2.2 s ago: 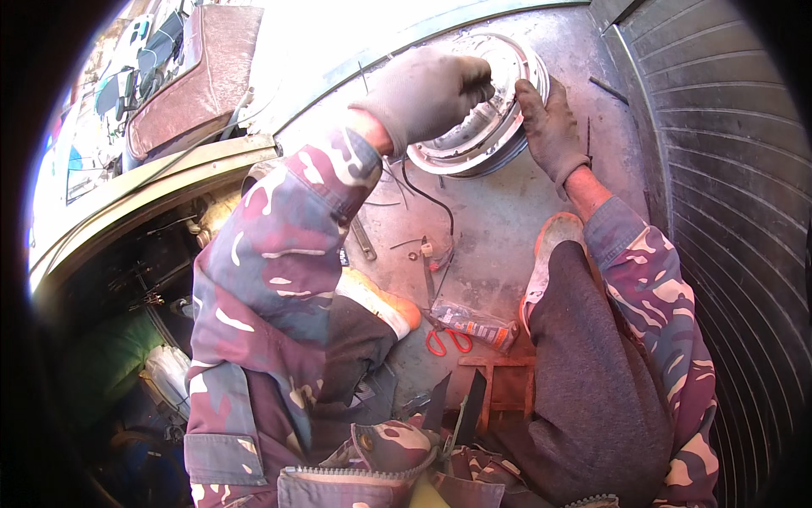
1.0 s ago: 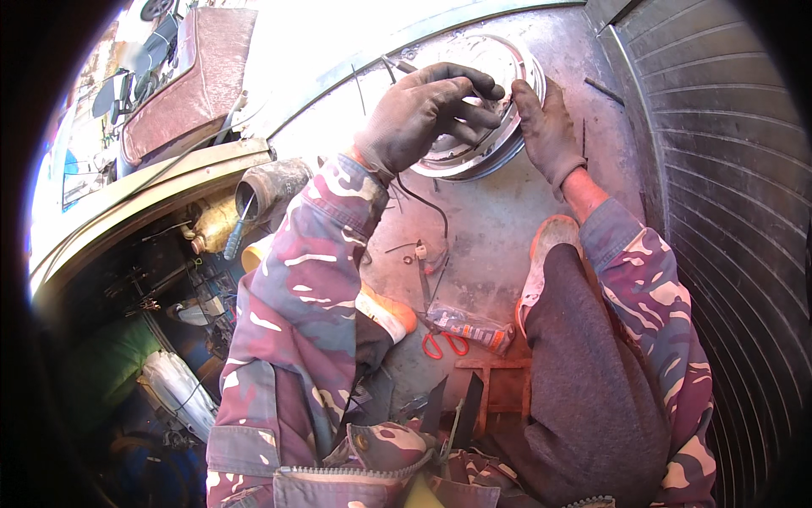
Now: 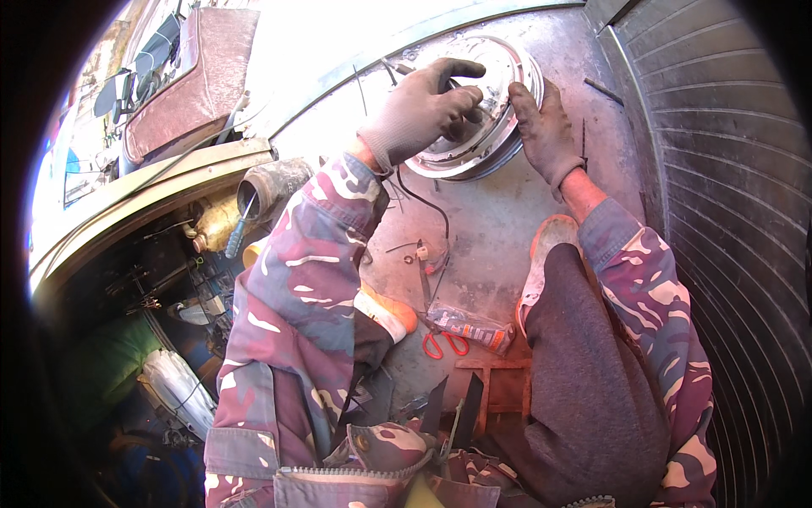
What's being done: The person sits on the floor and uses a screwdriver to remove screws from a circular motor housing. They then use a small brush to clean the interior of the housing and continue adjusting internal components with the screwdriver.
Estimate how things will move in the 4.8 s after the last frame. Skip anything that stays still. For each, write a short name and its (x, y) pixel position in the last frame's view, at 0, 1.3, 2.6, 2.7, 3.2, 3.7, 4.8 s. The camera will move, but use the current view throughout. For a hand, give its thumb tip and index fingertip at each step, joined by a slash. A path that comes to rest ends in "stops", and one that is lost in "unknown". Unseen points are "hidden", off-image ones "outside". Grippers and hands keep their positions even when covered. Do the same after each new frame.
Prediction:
left hand: (474, 89)/(482, 81) (467, 97)/(462, 113) (453, 90)/(434, 94) (468, 92)/(458, 100) (468, 114)/(478, 89) (459, 105)/(466, 96) (472, 106)/(474, 92)

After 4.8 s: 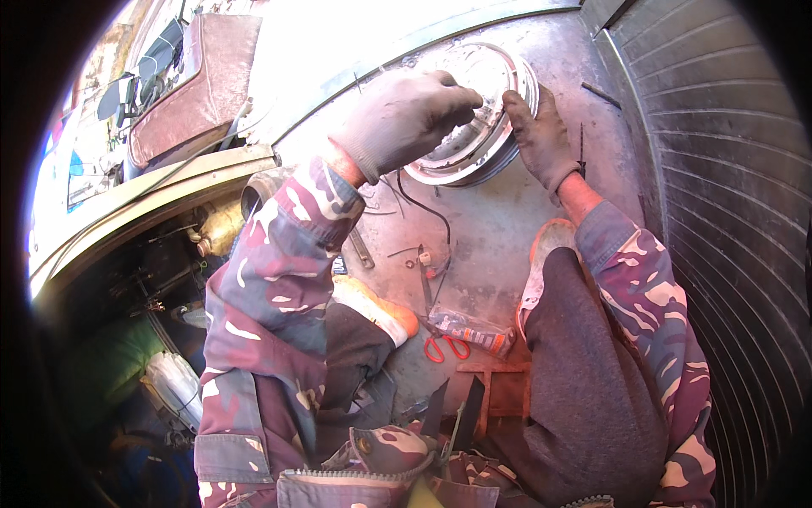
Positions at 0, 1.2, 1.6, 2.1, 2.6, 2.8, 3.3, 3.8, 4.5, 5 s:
L-shaped metal hex key: (480, 119) (457, 114) (474, 121) (473, 120) (471, 117) (459, 113) (473, 129) (469, 125) stops
left hand: (468, 113)/(470, 98) (454, 113)/(455, 92) (470, 105)/(462, 108) (467, 91)/(453, 126) (451, 112)/(452, 104) (460, 114)/(437, 95) (465, 113)/(453, 114) (463, 92)/(453, 146) (450, 119)/(453, 106) (460, 99)/(433, 141)

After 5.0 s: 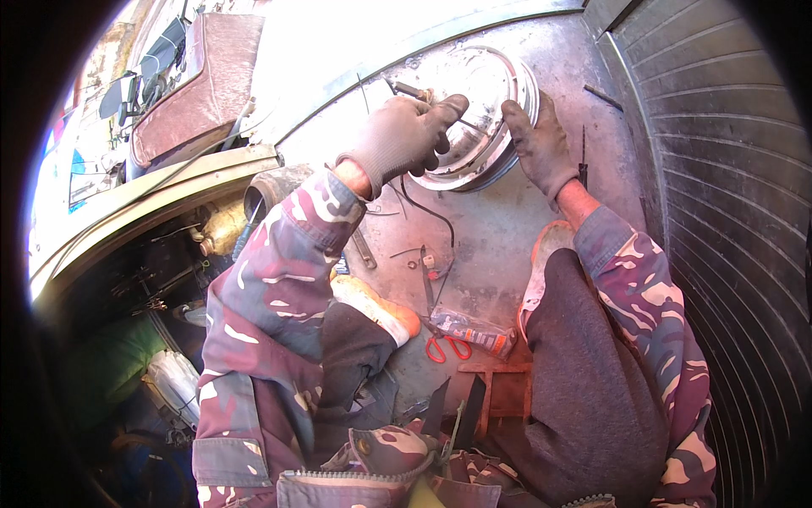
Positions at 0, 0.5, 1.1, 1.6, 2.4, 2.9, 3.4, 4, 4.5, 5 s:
round silver hub motor with black cable: (469, 118) (470, 120) (470, 120) (470, 120) (469, 119) (470, 120) (469, 120) (472, 119) (474, 137) (505, 130)
L-shaped metal hex key: (473, 126) (479, 132) (479, 133) (471, 127) (473, 126) (478, 133) (459, 115) stops
left hand: (462, 102)/(436, 144) (462, 131)/(468, 118) (474, 104)/(470, 152) (455, 127)/(447, 117) (461, 102)/(446, 145) (462, 131)/(455, 117) (450, 150)/(438, 130) (408, 159)/(418, 157) (452, 198)/(470, 193) (488, 222)/(519, 221)
right hand: (502, 104)/(526, 91) (500, 108)/(523, 91) (499, 108)/(526, 92) (499, 109)/(525, 92) (499, 106)/(522, 92) (499, 108)/(523, 91) (498, 107)/(521, 92) (519, 84)/(515, 81) (500, 73)/(487, 72) (524, 53)/(526, 53)

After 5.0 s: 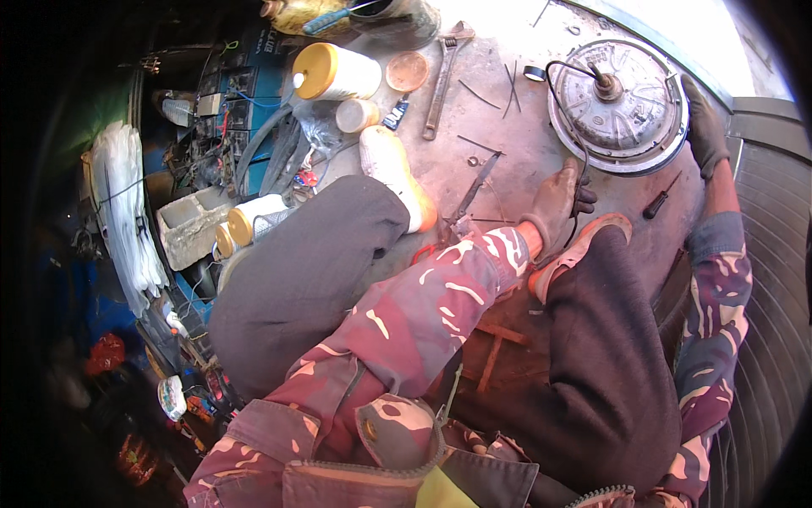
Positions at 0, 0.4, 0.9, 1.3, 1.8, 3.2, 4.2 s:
round silver hub motor with black cable: (618, 107) (610, 92) (610, 85) (613, 85) (616, 83) stops
left hand: (571, 159)/(585, 179) (528, 165)/(533, 162) (562, 168)/(567, 165) (551, 147)/(554, 144) (631, 168)/(630, 154) (455, 153)/(452, 146) (468, 157)/(469, 151)
right hand: (685, 80)/(674, 79) (656, 107)/(681, 119) (650, 81)/(691, 98) (668, 80)/(688, 95) (670, 80)/(688, 94) (677, 72)/(681, 87) (679, 81)/(682, 86)

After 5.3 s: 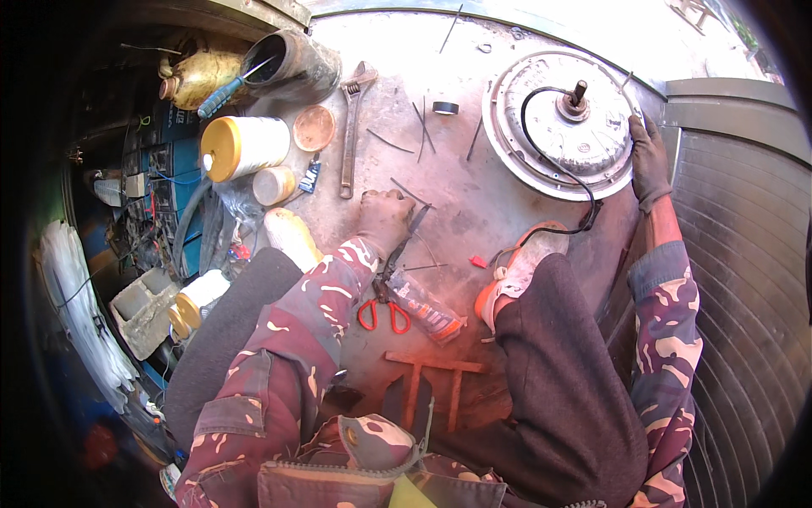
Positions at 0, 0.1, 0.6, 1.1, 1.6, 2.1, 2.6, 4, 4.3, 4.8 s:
left hand: (406, 212)/(410, 206) (406, 212)/(409, 207) (461, 154)/(455, 132) (500, 136)/(500, 110) (495, 128)/(508, 99) (496, 132)/(512, 101) (501, 134)/(510, 113) (489, 124)/(492, 114) (493, 123)/(494, 116) (493, 134)/(497, 124)
right hand: (634, 117)/(628, 110) (634, 115)/(627, 109) (628, 110)/(623, 108) (627, 113)/(620, 108) (621, 110)/(619, 105) (620, 109)/(619, 104) (625, 110)/(618, 105) (619, 107)/(619, 103) stops

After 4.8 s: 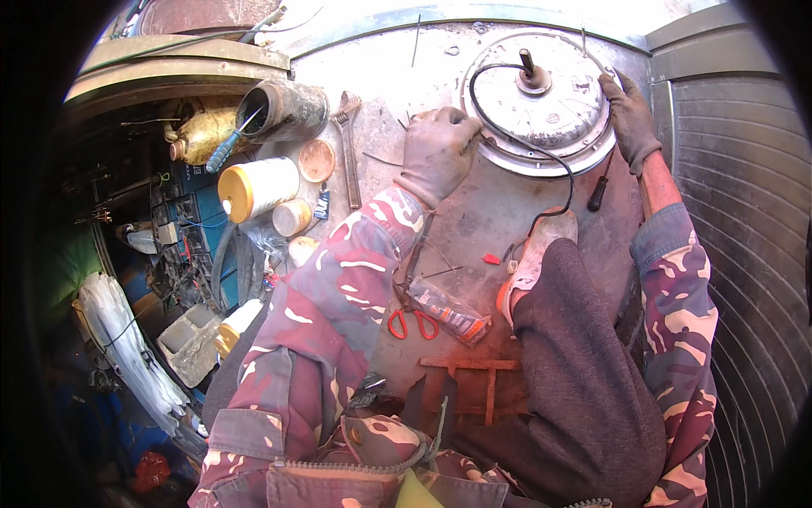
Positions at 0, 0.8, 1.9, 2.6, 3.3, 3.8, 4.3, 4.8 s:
L-shaped metal hex key: (584, 42) (591, 42) (389, 50) (458, 131) (465, 130) (464, 134) (455, 115) (462, 118)
left hand: (477, 137)/(478, 126) (583, 63)/(564, 41) (403, 53)/(417, 59) (452, 123)/(456, 127) (455, 122)/(461, 126) (463, 129)/(460, 131) (458, 123)/(457, 126) (463, 125)/(459, 121)
right hand: (603, 75)/(599, 72) (599, 76)/(597, 72) (583, 66)/(588, 60) (597, 65)/(599, 63) stops

